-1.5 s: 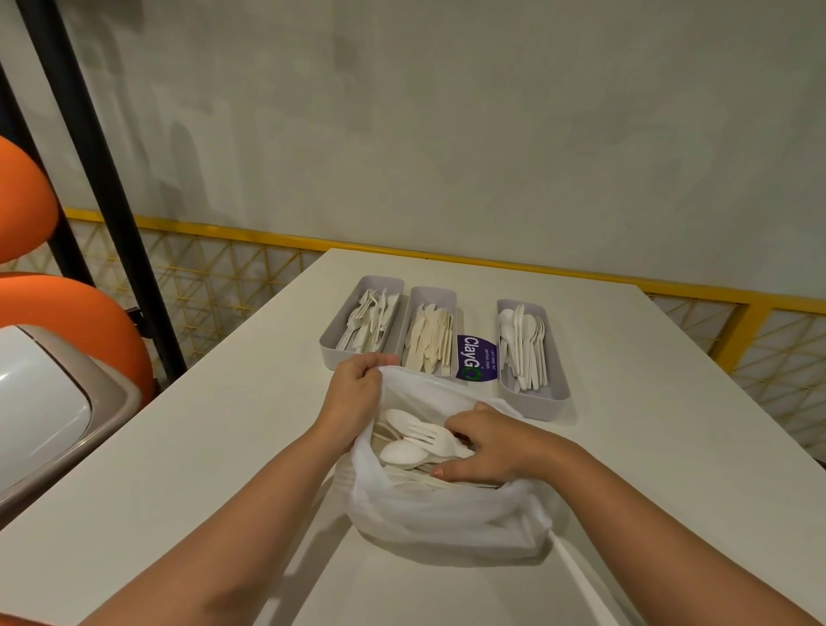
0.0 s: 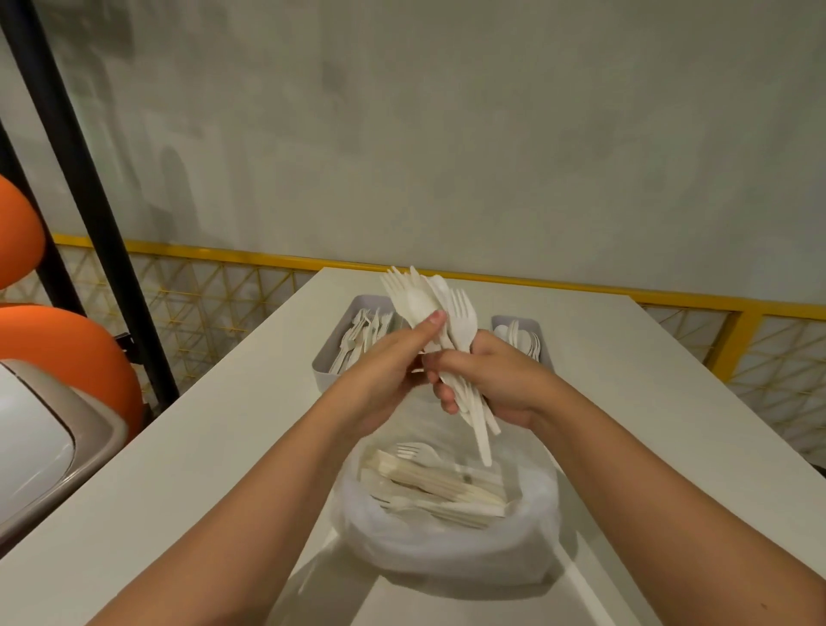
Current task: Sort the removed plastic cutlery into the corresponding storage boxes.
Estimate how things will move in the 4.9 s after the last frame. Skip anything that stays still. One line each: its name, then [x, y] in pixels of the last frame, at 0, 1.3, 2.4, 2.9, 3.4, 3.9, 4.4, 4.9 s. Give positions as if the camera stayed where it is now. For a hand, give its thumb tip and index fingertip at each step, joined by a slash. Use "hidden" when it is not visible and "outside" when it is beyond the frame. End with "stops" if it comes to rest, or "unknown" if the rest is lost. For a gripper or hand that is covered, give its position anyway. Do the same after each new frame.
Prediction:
white plastic bag: [445, 503] [368, 497] [437, 489] stops
bunch of mixed plastic cutlery: [445, 342] [359, 316] [299, 304] [314, 313] [321, 317] [320, 317] [328, 318] [332, 312]
white plastic fork: [470, 361] hidden [370, 298] [358, 333] hidden hidden hidden hidden
left hand: [449, 312]/[473, 342] [376, 288]/[376, 297] [317, 277]/[322, 286] [330, 285]/[338, 300] [336, 290]/[345, 300] [337, 291]/[339, 303] [333, 283]/[350, 294] [346, 295]/[361, 295]
right hand: [425, 361]/[425, 372] [344, 458]/[341, 427] [368, 307]/[371, 310] [362, 339]/[360, 340] [351, 311]/[347, 314] [322, 317]/[330, 325] [337, 303]/[334, 295] [345, 292]/[344, 297]

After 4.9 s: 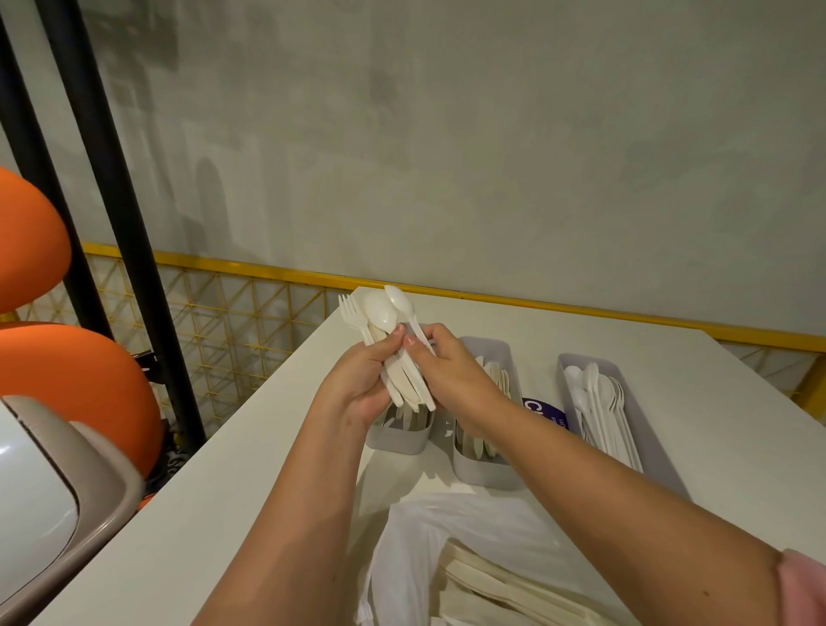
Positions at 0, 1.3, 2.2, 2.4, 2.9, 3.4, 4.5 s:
bunch of mixed plastic cutlery: [390, 351] [431, 373] [444, 378] [446, 379] [454, 381] [456, 381] [462, 384]
few white plastic spoons: [408, 323] [556, 346] [606, 415] hidden hidden hidden hidden
small white plastic spoon: hidden [442, 354] [454, 359] [456, 360] [468, 359] [577, 353] hidden
white plastic fork: hidden [416, 359] [428, 358] [430, 359] [437, 359] [439, 362] [449, 364]
left hand: [407, 331]/[424, 331] [451, 344]/[458, 356] [462, 365]/[476, 358] [464, 366]/[477, 359] [473, 368]/[491, 364] [477, 368]/[489, 365] [488, 362]/[504, 365]
right hand: [408, 329]/[403, 333] [556, 357]/[556, 356] [605, 420]/[619, 388] [561, 370]/[558, 368] [471, 370]/[463, 387] [574, 363]/[569, 357] [560, 368]/[554, 363]

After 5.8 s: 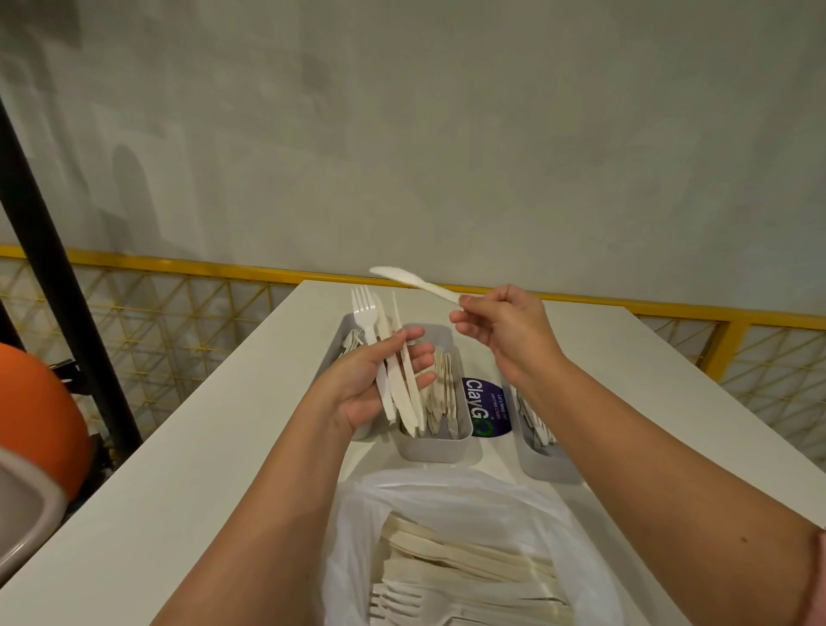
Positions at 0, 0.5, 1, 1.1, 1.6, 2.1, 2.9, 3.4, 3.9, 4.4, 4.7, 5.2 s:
bunch of mixed plastic cutlery: [392, 364] [390, 365] [387, 366] [380, 366] [374, 363] [375, 361] [378, 368] [377, 368] [383, 367] hidden hidden hidden
cream plastic knives: [432, 288] [421, 334] [406, 349] [411, 356] [436, 375] hidden hidden hidden hidden hidden hidden hidden
cream plastic knife: hidden hidden hidden hidden hidden hidden [407, 319] [449, 307] [416, 380] [440, 367] [442, 384] hidden
cream plastic knife: hidden hidden hidden hidden hidden hidden [392, 372] [388, 368] [397, 365] [440, 370] [442, 387] hidden
white plastic fork: [376, 351] [369, 351] [363, 349] [362, 349] [357, 351] [359, 348] [358, 354] [356, 354] [369, 357] [357, 361] [335, 353] [329, 348]
left hand: [410, 334]/[429, 334] [404, 336]/[417, 342] [398, 337]/[414, 336] [396, 337]/[412, 337] [388, 329]/[412, 341] [385, 327]/[409, 334] [397, 350]/[413, 343] [390, 343]/[410, 348] [400, 346]/[419, 346] [378, 342]/[399, 357] [360, 333]/[367, 352] [341, 329]/[368, 344]
right hand: [459, 301]/[481, 298] [446, 361]/[433, 361] [399, 363]/[391, 369] [407, 357]/[398, 367] [446, 387]/[431, 392] [380, 371]/[390, 375] [425, 329]/[429, 336] [465, 296]/[467, 298] [405, 342]/[396, 347] [433, 345]/[428, 341] [438, 370]/[442, 348] [343, 386]/[345, 385]

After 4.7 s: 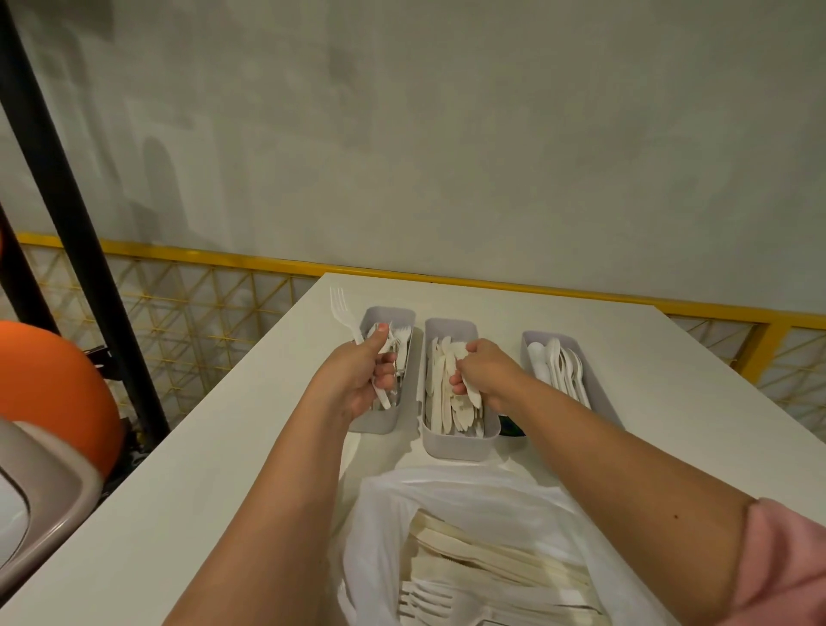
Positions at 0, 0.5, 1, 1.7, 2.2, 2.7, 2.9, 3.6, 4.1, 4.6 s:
white plastic bag: [490, 555] [490, 555] [490, 555] [490, 555] [490, 555] [490, 555] [494, 605] [485, 591] [482, 579] [489, 576]
white plastic fork: [361, 346] [356, 340] [397, 337] [366, 369] stops
left hand: [387, 326]/[394, 346] [368, 322]/[395, 337] [350, 338]/[360, 336] [333, 368]/[345, 357] [361, 352]/[370, 342] [452, 505]/[444, 487] [421, 545]/[435, 479] [361, 455]/[405, 452] [361, 455]/[402, 445] [368, 454]/[406, 439]
right hand: [464, 366]/[467, 344] [370, 380]/[371, 378] [393, 348]/[399, 339] [376, 379]/[370, 386] [393, 385]/[389, 391] [472, 535]/[460, 531] [493, 561]/[467, 530] [490, 616]/[480, 572] [477, 562]/[476, 535] [479, 563]/[482, 524]

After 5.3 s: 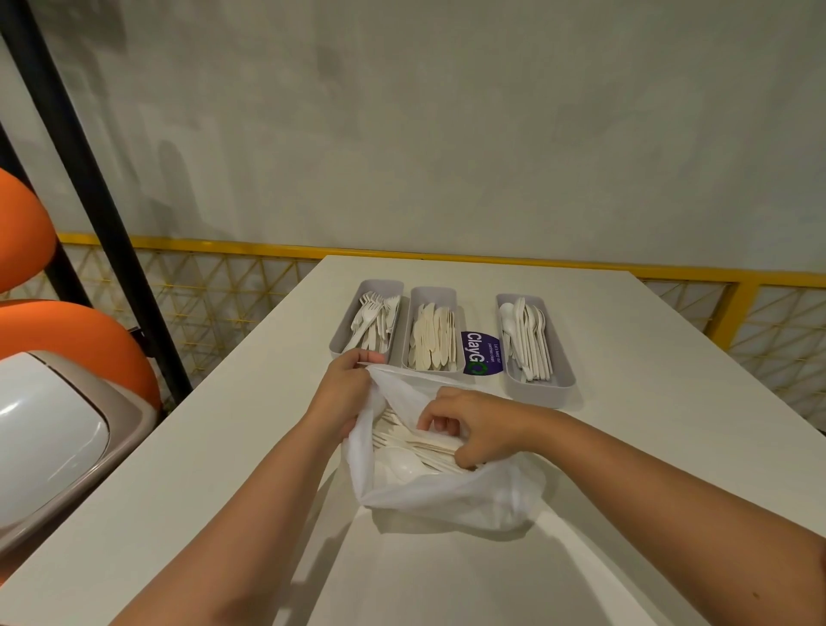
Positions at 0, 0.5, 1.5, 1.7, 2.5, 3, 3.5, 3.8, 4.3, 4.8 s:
white plastic bag: [443, 458] [436, 453] [437, 463] [440, 462] [450, 440] stops
bunch of white plastic forks: hidden hidden [437, 408] [441, 388] [467, 335] [470, 314] [490, 302] [516, 295] [517, 296] [520, 302]
pair of cream plastic knives: hidden hidden [417, 421] [418, 395] [437, 322] [439, 314] [435, 288] [423, 301] [435, 327] hidden
left hand: [366, 381]/[384, 366] [357, 388]/[382, 375] [345, 393]/[372, 383] [344, 397]/[374, 389] [434, 313]/[439, 337] [434, 300]/[457, 309] [440, 282]/[453, 291] [429, 294]/[432, 298] [434, 320]/[425, 316] [469, 264]/[481, 286]
right hand: [455, 458]/[417, 430] [435, 405]/[415, 409] [446, 444]/[436, 437] [437, 419]/[434, 416] [430, 338]/[433, 340] [448, 311]/[435, 320] [466, 299]/[466, 310] [490, 283]/[486, 293] [498, 285]/[483, 295] [497, 288]/[481, 298]

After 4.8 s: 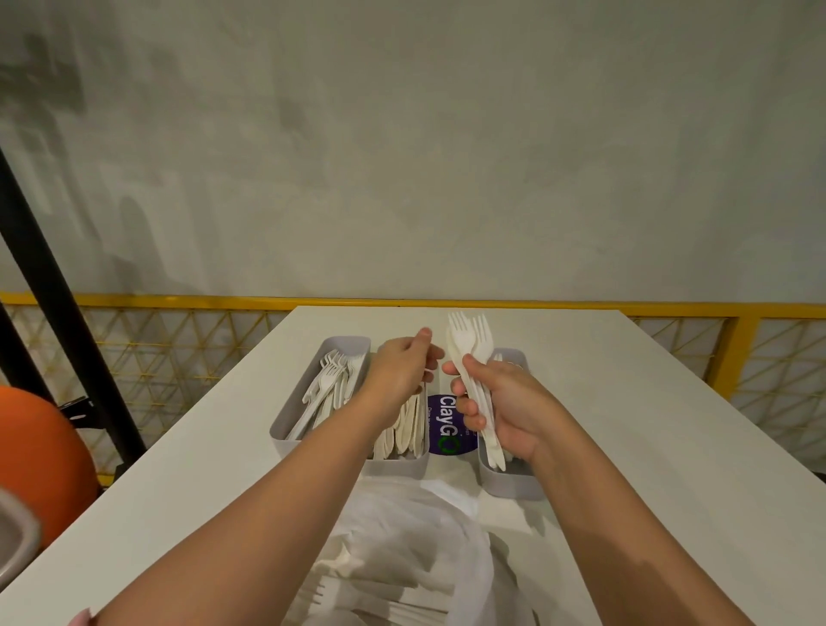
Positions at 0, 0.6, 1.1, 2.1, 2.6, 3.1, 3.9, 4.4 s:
bunch of white plastic forks: [480, 383] [473, 383] [465, 379] [332, 354] [339, 381] [324, 386] [324, 386] hidden
cream plastic knife: hidden hidden hidden [464, 397] [462, 410] [458, 399] [396, 405] hidden
left hand: [427, 328]/[444, 352] [453, 340]/[449, 342] [454, 344]/[457, 354] [332, 366]/[336, 372] [332, 378]/[328, 372] [466, 394]/[460, 416] [401, 399]/[390, 402] [396, 416]/[387, 410]
right hand: [458, 357]/[440, 371] [449, 365]/[444, 382] [441, 381]/[437, 373] [456, 388]/[439, 381] [446, 389]/[435, 379] [461, 374]/[450, 377] [450, 391]/[443, 379] [420, 408]/[406, 404]

